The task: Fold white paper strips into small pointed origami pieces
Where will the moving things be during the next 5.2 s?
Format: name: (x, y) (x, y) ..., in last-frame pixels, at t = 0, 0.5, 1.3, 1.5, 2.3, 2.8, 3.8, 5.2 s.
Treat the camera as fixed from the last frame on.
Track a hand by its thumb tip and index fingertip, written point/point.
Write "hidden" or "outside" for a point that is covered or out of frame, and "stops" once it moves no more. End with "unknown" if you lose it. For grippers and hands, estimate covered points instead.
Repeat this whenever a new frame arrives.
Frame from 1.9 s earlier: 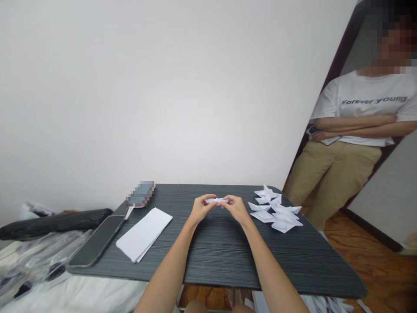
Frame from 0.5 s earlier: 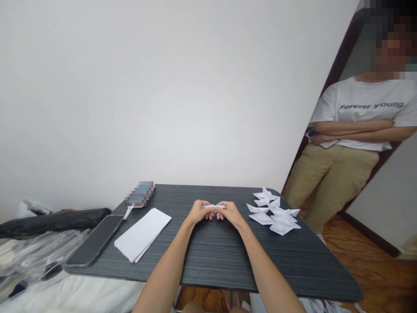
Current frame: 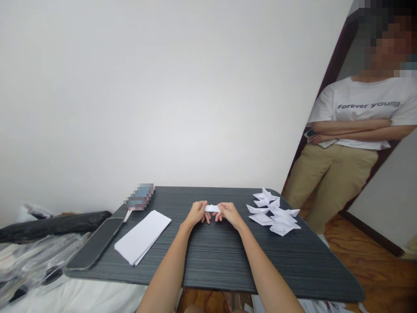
white origami paper boat: (212, 209) (215, 203) (218, 199) (239, 192) (246, 204) stops
left hand: (209, 202)/(211, 209) (195, 195)/(200, 195) (203, 198)/(207, 197) (204, 198)/(208, 199) (204, 198)/(209, 200) (198, 197)/(201, 194) (174, 222)/(170, 214) (175, 218)/(174, 213)
right hand: (217, 204)/(216, 209) (221, 200)/(218, 206) (223, 201)/(221, 196) (238, 197)/(237, 194) (239, 197)/(240, 193) (234, 196)/(231, 186) (211, 211)/(208, 214) (211, 211)/(208, 213)

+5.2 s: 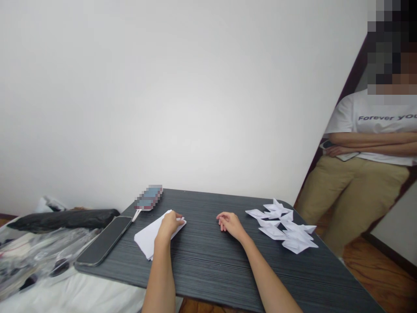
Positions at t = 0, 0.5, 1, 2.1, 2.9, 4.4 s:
white paper sheet: (155, 233) (156, 234) (197, 199) (223, 207) (221, 216) (221, 220)
left hand: (183, 222)/(183, 216) (178, 216)/(178, 218) (189, 183)/(191, 185) (205, 204)/(205, 204) (211, 206)/(214, 210) (219, 205)/(221, 202)
right hand: (220, 217)/(217, 220) (220, 217)/(217, 220) (223, 211)/(219, 213) (231, 207)/(228, 207) (233, 212)/(231, 211) (226, 208)/(225, 208)

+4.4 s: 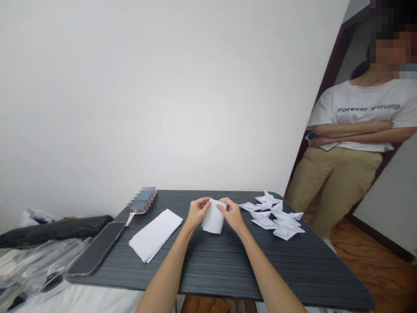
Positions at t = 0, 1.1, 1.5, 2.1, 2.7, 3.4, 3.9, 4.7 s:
white paper sheet: (214, 217) (215, 217) (214, 216) (211, 210) (205, 205) (216, 205) (212, 208) (211, 201)
left hand: (211, 203)/(213, 200) (211, 203)/(213, 202) (209, 201)/(210, 201) (203, 198)/(203, 197) (195, 195)/(195, 195) (210, 204)/(217, 197) (201, 199)/(204, 202) (202, 198)/(203, 197)
right hand: (218, 205)/(217, 204) (219, 206)/(219, 202) (222, 203)/(221, 208) (219, 207)/(216, 211) (215, 209)/(215, 210) (224, 203)/(221, 205) (223, 204)/(221, 207) (232, 198)/(228, 200)

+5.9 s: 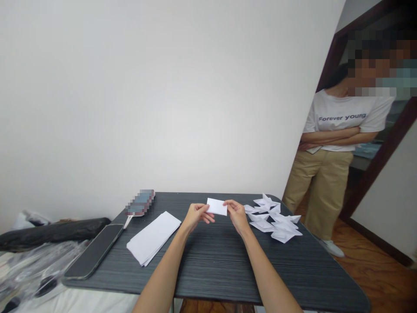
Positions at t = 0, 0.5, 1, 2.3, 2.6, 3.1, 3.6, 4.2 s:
white paper sheet: (217, 207) (212, 209) (209, 215) (209, 213) (208, 223) (198, 207) (217, 209) (218, 211)
left hand: (209, 205)/(213, 210) (206, 209)/(207, 214) (208, 206)/(209, 208) (206, 205)/(207, 208) (210, 210)/(209, 213) (192, 197)/(195, 200) (209, 209)/(211, 205) (213, 216)/(215, 212)
right hand: (226, 205)/(224, 205) (220, 207)/(216, 200) (215, 206)/(213, 206) (214, 208)/(212, 210) (209, 214)/(208, 217) (212, 211)/(211, 215) (222, 203)/(220, 205) (221, 204)/(219, 204)

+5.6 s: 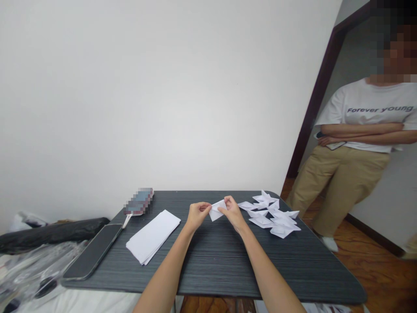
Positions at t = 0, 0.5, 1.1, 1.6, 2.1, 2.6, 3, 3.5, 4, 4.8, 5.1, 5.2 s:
left hand: (212, 207)/(213, 207) (213, 208)/(213, 210) (210, 214)/(219, 208) (211, 211)/(210, 222) (208, 204)/(210, 214) (210, 208)/(213, 212) (212, 210)/(211, 220) (213, 212)/(211, 222) (213, 214)/(209, 223) (211, 210)/(212, 217) (213, 209)/(216, 209) (213, 209)/(217, 206)
right hand: (219, 207)/(225, 203) (218, 208)/(223, 196) (220, 208)/(226, 192) (222, 209)/(217, 201) (219, 210)/(213, 205) (220, 212)/(216, 212) (219, 211)/(218, 213) (219, 207)/(214, 202) (217, 210)/(216, 210) (217, 206)/(213, 206) (216, 207)/(217, 196) (216, 207)/(219, 194)

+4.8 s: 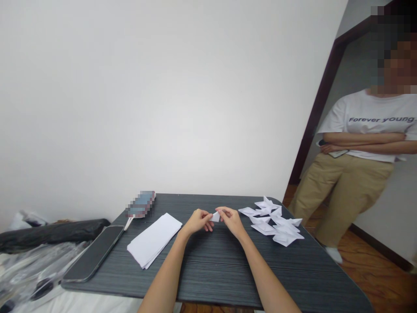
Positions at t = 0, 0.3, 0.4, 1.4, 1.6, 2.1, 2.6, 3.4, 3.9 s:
white paper sheet: (216, 217) (220, 210) (221, 209) (220, 206) (219, 206) (219, 219) (215, 212) (218, 225) (214, 223)
left hand: (214, 214)/(214, 222) (216, 214)/(219, 214) (216, 213)/(220, 211) (216, 212)/(218, 213) (211, 209)/(213, 206) (211, 217)/(216, 216) (210, 208)/(212, 208) (216, 231)/(218, 226) (215, 222)/(215, 225)
right hand: (220, 211)/(216, 210) (219, 212)/(220, 201) (219, 212)/(222, 199) (220, 210)/(224, 200) (221, 211)/(227, 197) (225, 217)/(217, 214) (224, 213)/(216, 205) (218, 233)/(212, 223) (218, 222)/(213, 224)

